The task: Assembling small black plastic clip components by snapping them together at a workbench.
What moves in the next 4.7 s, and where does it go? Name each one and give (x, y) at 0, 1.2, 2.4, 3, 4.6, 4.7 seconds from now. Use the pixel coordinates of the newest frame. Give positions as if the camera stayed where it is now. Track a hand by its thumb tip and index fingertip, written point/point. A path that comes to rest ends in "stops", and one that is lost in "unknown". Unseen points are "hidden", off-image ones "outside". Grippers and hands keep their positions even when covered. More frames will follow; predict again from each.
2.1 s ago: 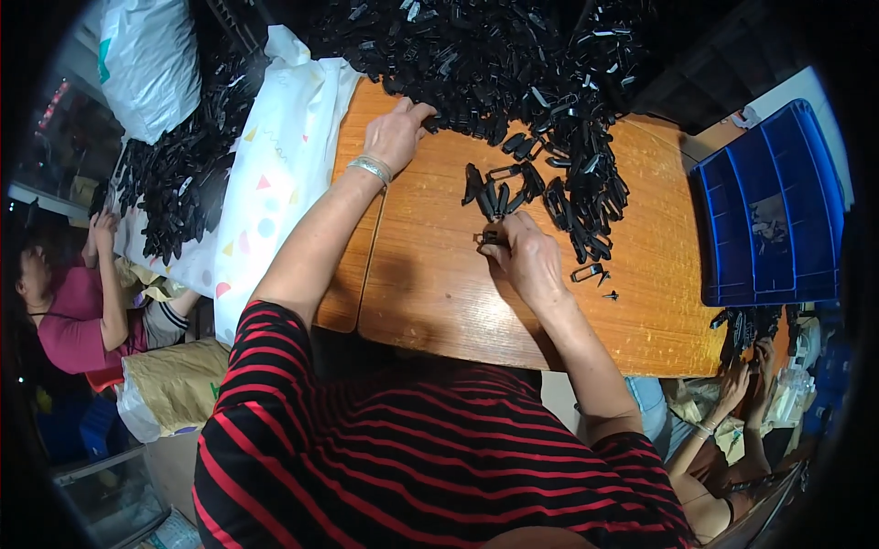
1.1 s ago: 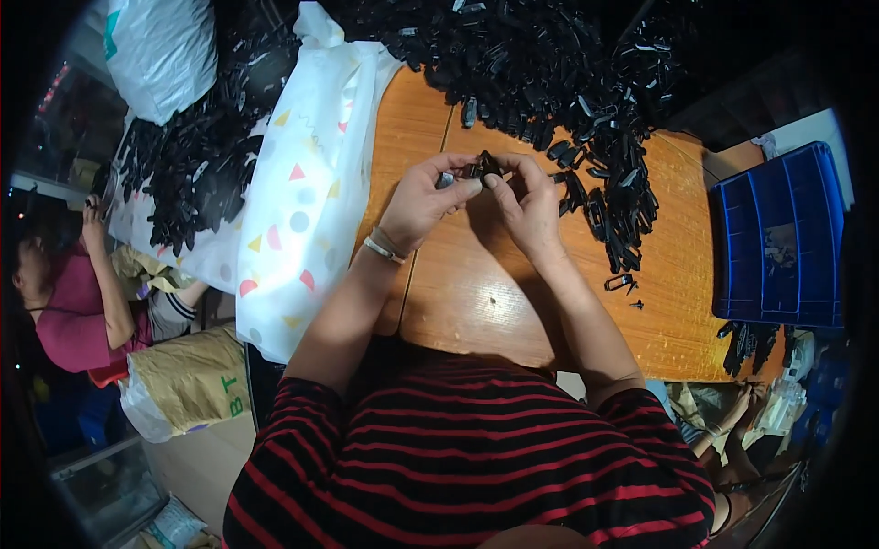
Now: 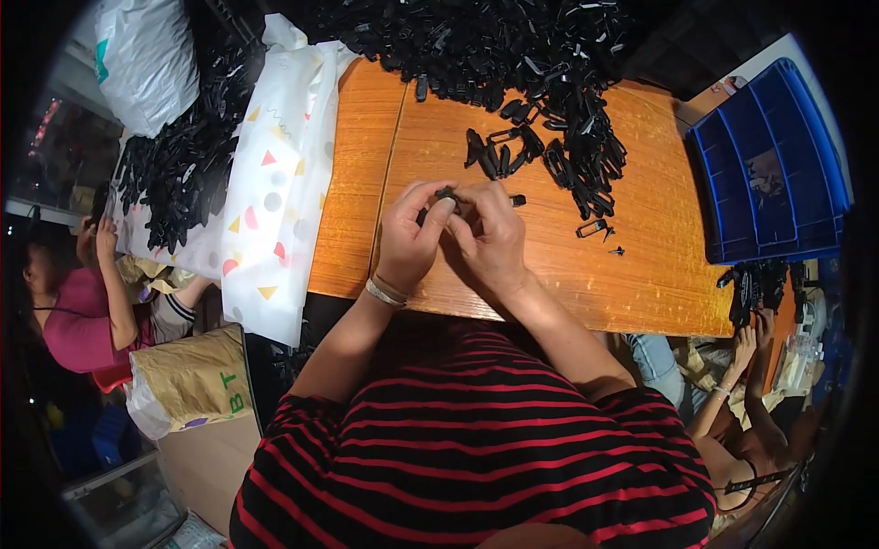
black plastic clip body: hidden (419, 86) (422, 144) (414, 158) (405, 219) (404, 221)
left hand: (447, 200)/(453, 181) (426, 92)/(409, 90) (446, 151)/(441, 131) (433, 148)/(433, 134) (418, 209)/(426, 202) (415, 210)/(423, 204)
right hand: (450, 214)/(461, 192) (494, 186)/(487, 173) (460, 145)/(464, 134) (457, 158)/(463, 135) (417, 223)/(412, 182) (415, 228)/(409, 188)

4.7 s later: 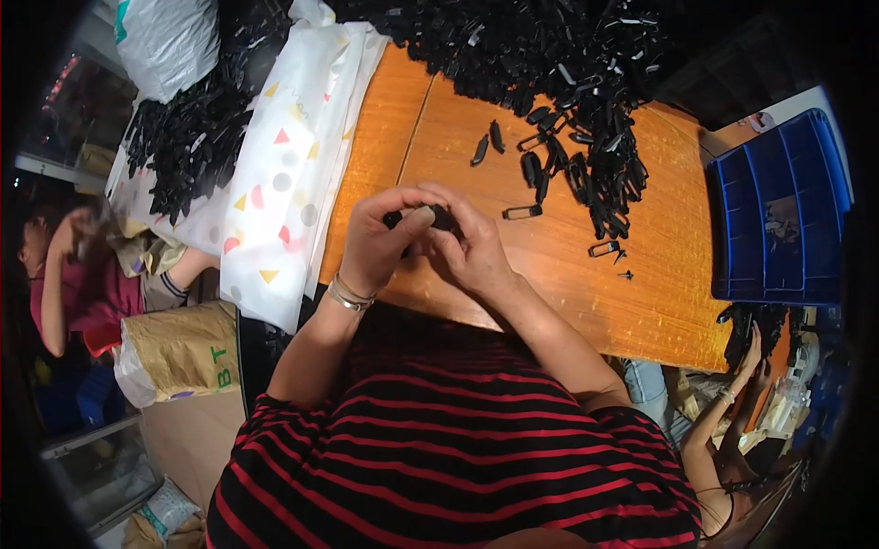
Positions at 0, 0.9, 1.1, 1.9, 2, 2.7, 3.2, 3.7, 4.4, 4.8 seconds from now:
black plastic loop piece: (522, 211) (518, 209) (512, 214) (514, 221) (504, 225) (494, 237) (501, 213) (495, 195) (504, 208) hidden
black plastic clip body: hidden hidden hidden hidden hidden (451, 162) (448, 170) (468, 198) (483, 195) (476, 203)
left hand: (430, 208)/(440, 202) (346, 365)/(339, 352) (424, 231)/(424, 220) (465, 145)/(478, 113) (457, 151)/(470, 121) (449, 169)/(449, 155) (444, 177)/(448, 159) (467, 198)/(473, 185) (476, 202)/(480, 179) (475, 213)/(481, 190)
right hand: (428, 225)/(427, 183) (511, 220)/(513, 199) (498, 226)/(503, 205) (506, 230)/(513, 214) (497, 236)/(504, 219) (504, 229)/(502, 219) (493, 226)/(515, 204) (498, 210)/(501, 187) (491, 208)/(493, 184) (480, 216)/(485, 191)

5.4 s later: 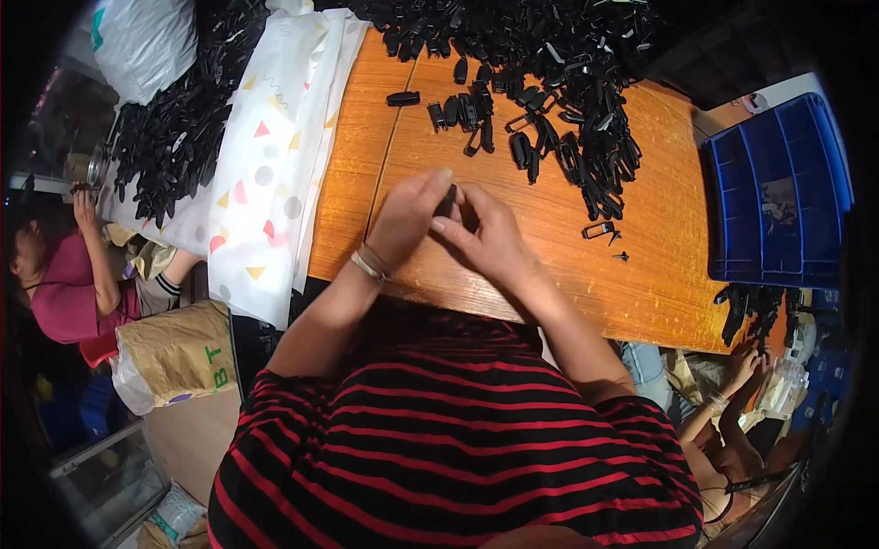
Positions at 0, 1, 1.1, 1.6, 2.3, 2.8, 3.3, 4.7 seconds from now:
black plastic clip body: (402, 99) (402, 99) (402, 99) (402, 99) (402, 99) (402, 99) (402, 99) (410, 116)
black plastic clip body: (435, 117) (445, 142) (446, 143) (440, 154) (437, 157) (447, 171) (388, 246) hidden
black curved plastic lever: hidden (480, 176) (479, 173) (467, 156) hidden hidden hidden hidden
left hand: (444, 172)/(454, 195) (445, 133)/(430, 138) (442, 132)/(429, 138) (449, 148)/(445, 140) (449, 158)/(451, 139) (445, 166)/(454, 153) (379, 219)/(398, 238) (407, 116)/(403, 106)
right hand: (438, 224)/(447, 200) (486, 184)/(495, 170) (486, 183)/(493, 168) (466, 169)/(471, 153) (469, 165)/(473, 150) (447, 186)/(469, 154) (406, 247)/(411, 217) (474, 207)/(474, 190)

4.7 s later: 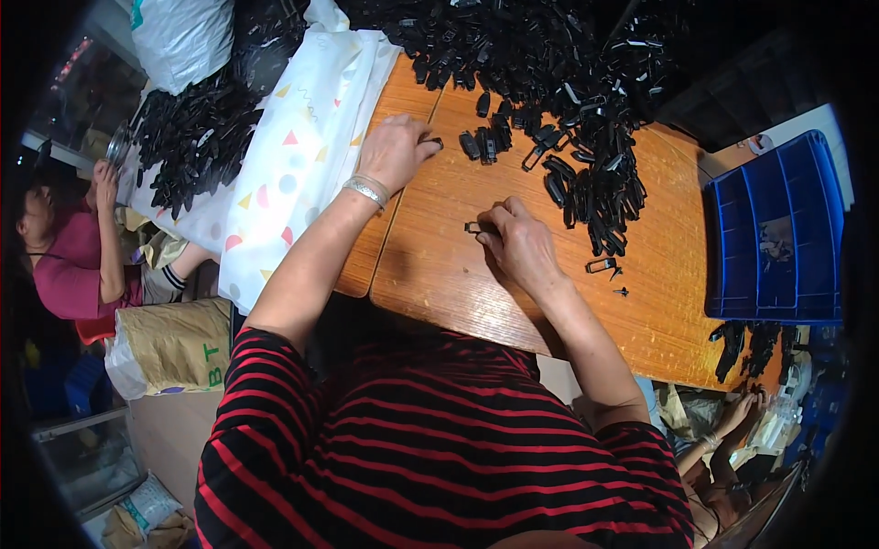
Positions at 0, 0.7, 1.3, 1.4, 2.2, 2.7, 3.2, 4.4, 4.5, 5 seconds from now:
black plastic clip body: (431, 143) (477, 167) (483, 213) (486, 218) hidden hidden hidden hidden hidden hidden
black plastic loop piece: (478, 226) (501, 178) hidden hidden hidden hidden hidden hidden hidden hidden
black plastic clip body: (468, 145) (468, 145) (468, 145) (468, 145) (463, 151) (453, 176) (460, 187) (470, 221) (467, 221) hidden
left hand: (427, 142)/(424, 133) (472, 176)/(477, 159) (475, 202)/(484, 212) (481, 203)/(487, 219) (457, 153)/(468, 139) (467, 190)/(448, 178) (466, 189)/(469, 173) (466, 191)/(479, 213) (466, 193)/(479, 214) (477, 164)/(473, 168)
right hand: (484, 236)/(486, 219) (493, 183)/(502, 169) (464, 231)/(488, 198) (462, 237)/(488, 204) (543, 194)/(553, 173) (528, 187)/(544, 181) (493, 185)/(498, 166) (449, 235)/(474, 206) (452, 235)/(474, 205) (539, 197)/(540, 183)

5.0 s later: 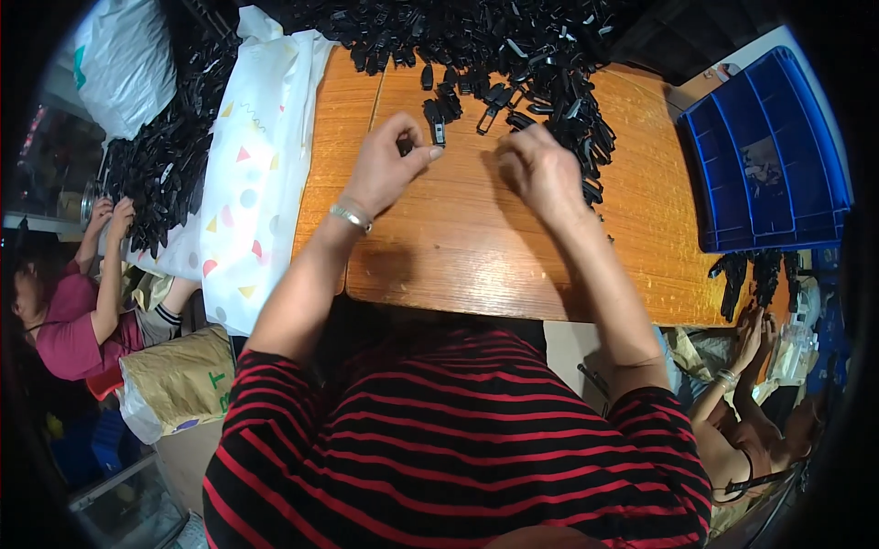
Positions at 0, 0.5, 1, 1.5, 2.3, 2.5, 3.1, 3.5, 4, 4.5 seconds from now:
black clip body with metal spring: (437, 128) (433, 145) (417, 158) (419, 171) (413, 172) (411, 183) (364, 253) hidden hidden hidden
black plastic loop piece: hidden hidden (483, 120) (483, 120) (483, 120) (483, 120) (483, 120) (486, 111) (450, 177) (443, 172)
left hand: (429, 139)/(427, 143) (426, 148)/(424, 138) (436, 173)/(422, 149) (432, 167)/(435, 153) (429, 174)/(430, 155) (425, 183)/(430, 161) (352, 223)/(374, 236) (290, 352)/(280, 351) (389, 144)/(374, 127) (394, 117)/(384, 110)
right hand: (501, 159)/(499, 144) (484, 160)/(476, 150) (467, 180)/(471, 165) (449, 165)/(455, 154) (447, 180)/(449, 164) (441, 190)/(444, 170) (375, 265)/(375, 233) (488, 131)/(478, 118) (459, 182)/(454, 171) (450, 188)/(449, 163)

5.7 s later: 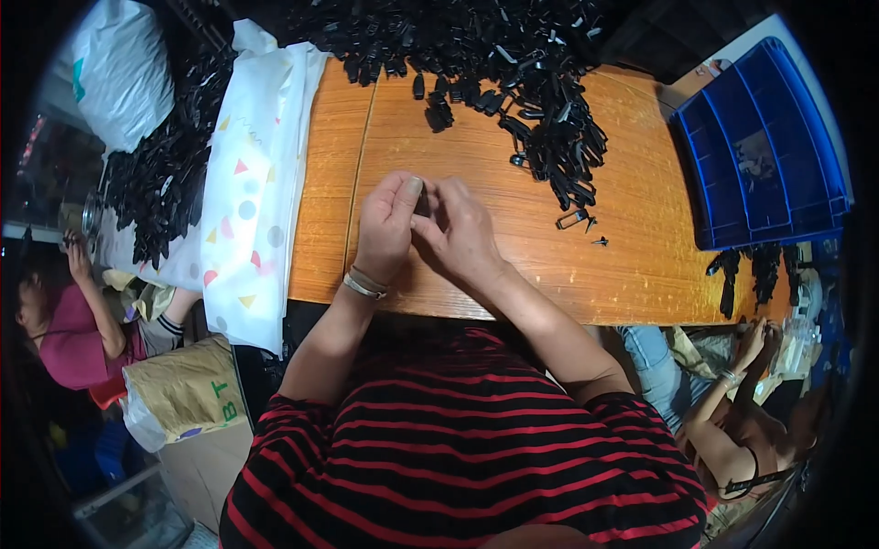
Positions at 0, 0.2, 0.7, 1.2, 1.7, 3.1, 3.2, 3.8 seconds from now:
black plastic clip body: (435, 119) (435, 119) (441, 121) (448, 134) (436, 142) (432, 174) (432, 174) (444, 194)
black plastic loop piece: hidden hidden hidden (490, 185) (487, 205) (472, 179) (471, 180) hidden
left hand: (409, 176)/(427, 184) (427, 178)/(441, 196) (430, 118)/(439, 108) (433, 136)/(447, 127) (432, 147)/(431, 134) (443, 176)/(444, 157) (443, 176)/(443, 157) (436, 171)/(452, 186)
right hand: (413, 214)/(429, 182) (419, 221)/(435, 196) (521, 171)/(523, 156) (477, 190)/(486, 176) (499, 214)/(505, 200) (462, 184)/(466, 165) (460, 184)/(464, 166) (432, 210)/(448, 182)

